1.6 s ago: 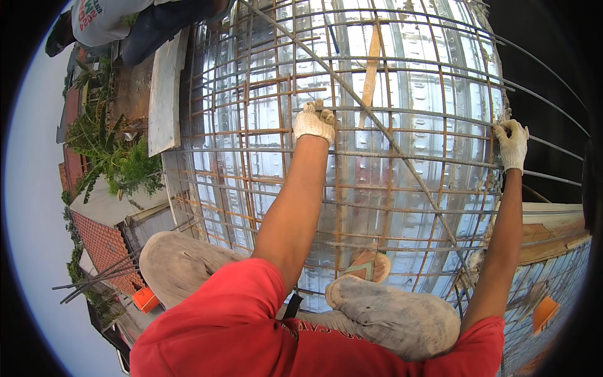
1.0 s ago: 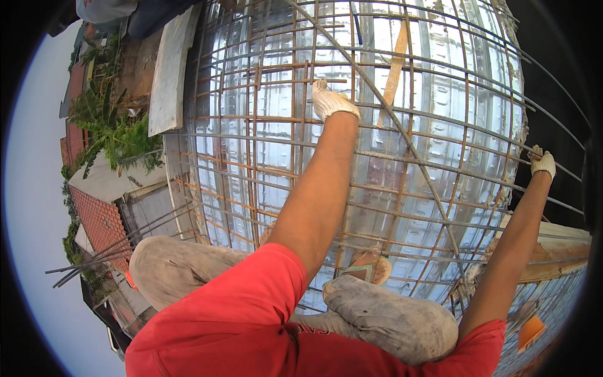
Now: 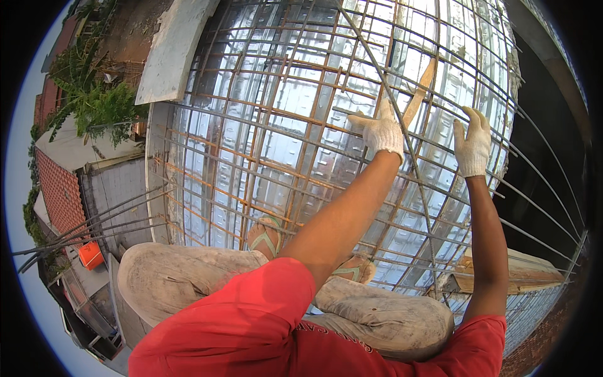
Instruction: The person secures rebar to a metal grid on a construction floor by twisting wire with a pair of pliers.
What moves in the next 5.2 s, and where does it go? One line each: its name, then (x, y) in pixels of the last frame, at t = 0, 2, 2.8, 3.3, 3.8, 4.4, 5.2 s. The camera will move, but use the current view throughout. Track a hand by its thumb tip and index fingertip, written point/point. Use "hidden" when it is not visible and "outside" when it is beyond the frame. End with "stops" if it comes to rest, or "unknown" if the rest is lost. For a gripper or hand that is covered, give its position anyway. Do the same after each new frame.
long grey steel rebar rod: (492, 173) (492, 173) (492, 173) (492, 173) (492, 173) (492, 173) (503, 180)
left hand: (385, 102)/(367, 110) (358, 46)/(352, 28) (363, 63)/(351, 34) (364, 63)/(352, 36) (359, 60)/(351, 33) (349, 43)/(341, 22) (406, 132)/(402, 122)
right hand: (459, 119)/(470, 105) (342, 116)/(351, 120) (329, 124)/(350, 130) (327, 127)/(351, 129) (353, 134)/(364, 117) (476, 161)/(488, 157) (498, 170)/(487, 173)

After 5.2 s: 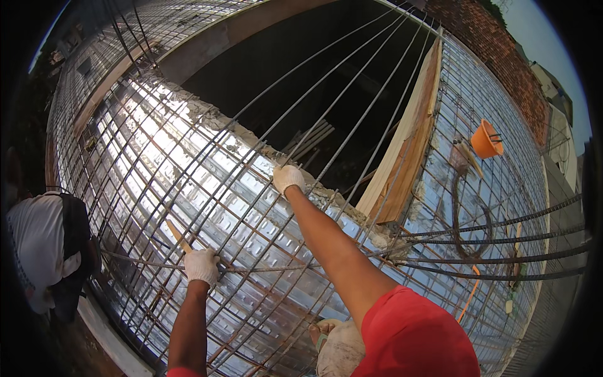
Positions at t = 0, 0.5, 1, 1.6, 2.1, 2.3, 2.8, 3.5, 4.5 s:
long grey steel rebar rod: (283, 164) (296, 149) (288, 161) (288, 160) (286, 162) (284, 167) (273, 188) (250, 209) (282, 174)
left hand: (219, 259)/(212, 259) (232, 239)/(230, 238) (241, 234)/(240, 230) (238, 231)/(233, 235) (249, 215)/(245, 221) (249, 216)/(244, 223) (199, 302)/(194, 305) (169, 340)/(165, 340) (162, 343)/(160, 342)
right hand: (277, 165)/(283, 174) (298, 146)/(301, 155) (297, 139)/(298, 150) (299, 135)/(299, 145) (299, 134)/(298, 145) (301, 132)/(297, 145) (291, 146)/(293, 157) (274, 185)/(275, 178) (274, 194)/(270, 191)

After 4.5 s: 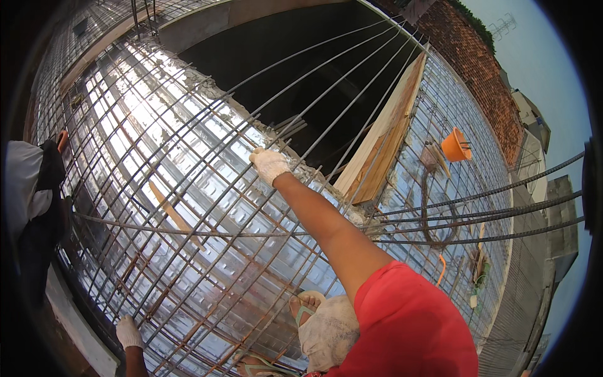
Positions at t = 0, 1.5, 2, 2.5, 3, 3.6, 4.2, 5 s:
long grey steel rebar rod: (269, 146) (259, 149) (260, 146) (270, 137) (266, 136) (267, 129) (267, 136) (283, 178)
left hand: (131, 323)/(129, 322) (135, 329)/(128, 319) (123, 343)/(118, 337) (134, 337)/(127, 329) (120, 330)/(119, 329) (122, 327)/(120, 327) (121, 328)/(119, 329) (127, 263)/(124, 257)
right hand: (259, 164)/(255, 161) (260, 151)/(257, 148) (231, 185)/(227, 178) (269, 135)/(271, 142) (259, 135)/(260, 142) (264, 129)/(262, 136) (264, 134)/(264, 142) (291, 183)/(293, 168)

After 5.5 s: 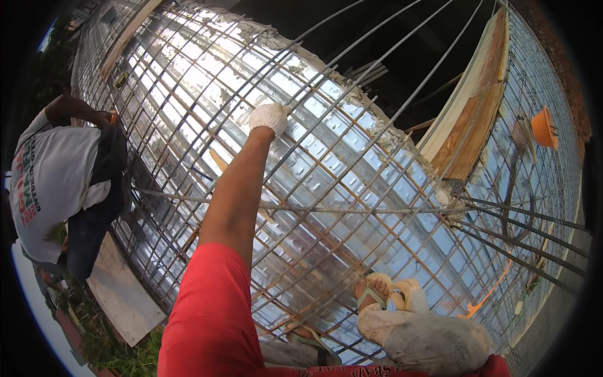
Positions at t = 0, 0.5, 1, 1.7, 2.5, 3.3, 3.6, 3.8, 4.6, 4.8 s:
thin piece of tie wire: hidden hidden hidden hidden hidden (425, 275) (421, 258) (421, 277) (475, 278) (506, 292)
left hand: (288, 111)/(278, 114) (281, 102)/(270, 104) (342, 170)/(336, 156) (403, 222)/(403, 211) (348, 283)/(360, 268) (400, 280)/(392, 269) (403, 261)/(398, 255) (413, 259)/(407, 253) (276, 167)/(280, 148) (215, 226)/(193, 221)
right hand: (393, 294)/(393, 287) (396, 313)/(399, 307) (389, 315)/(390, 311) (386, 317)/(386, 314) (411, 318)/(417, 313) (452, 277)/(452, 264) (452, 275)/(446, 258) (433, 303)/(426, 296) (481, 295)/(473, 294) (504, 320)/(498, 312)

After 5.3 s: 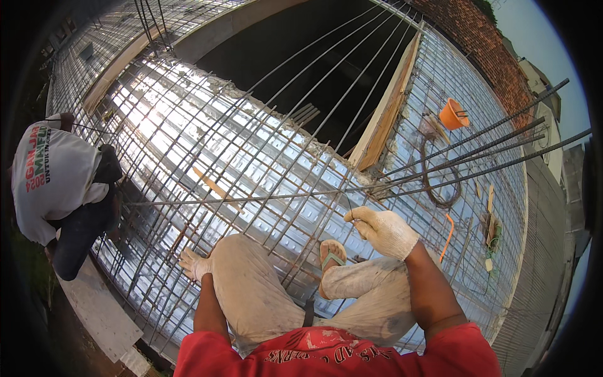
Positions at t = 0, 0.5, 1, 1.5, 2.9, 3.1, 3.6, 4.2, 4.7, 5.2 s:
thin piece of tie wire: (350, 205) (355, 207) (409, 170) (422, 170) (328, 181) (315, 204) hidden hidden hidden hidden
left hand: (214, 253)/(186, 248) (226, 240)/(198, 228) (221, 240)/(197, 224) (223, 237)/(197, 227) (224, 249)/(197, 234) (225, 250)/(198, 235) (262, 283)/(249, 276) outside unknown
right hand: (358, 226)/(352, 220) (364, 224)/(359, 220) (416, 181)/(411, 175) (428, 185)/(423, 177) (327, 203)/(320, 197) (316, 230)/(309, 221) (321, 320)/(319, 313) (455, 323)/(446, 318) (492, 291)/(477, 291) (492, 281)/(483, 283)

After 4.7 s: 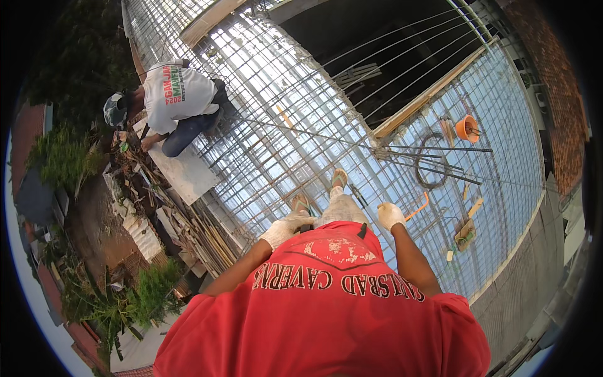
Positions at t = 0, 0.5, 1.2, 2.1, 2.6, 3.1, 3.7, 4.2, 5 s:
left hand: (305, 232)/(312, 221) (318, 219)/(320, 218) (308, 208)/(303, 206) (285, 178)/(284, 180) (257, 162)/(257, 165) (253, 149)/(253, 153) (312, 145)/(295, 146) (315, 129)/(300, 130) (295, 90)/(283, 92)
right hand: (381, 208)/(379, 207) (394, 213)/(392, 214) (393, 210)/(390, 210) (387, 210)/(383, 210) (373, 205)/(370, 206) (365, 222)/(363, 223) (397, 207)/(394, 209) (380, 198)/(377, 201) (374, 154)/(374, 156)

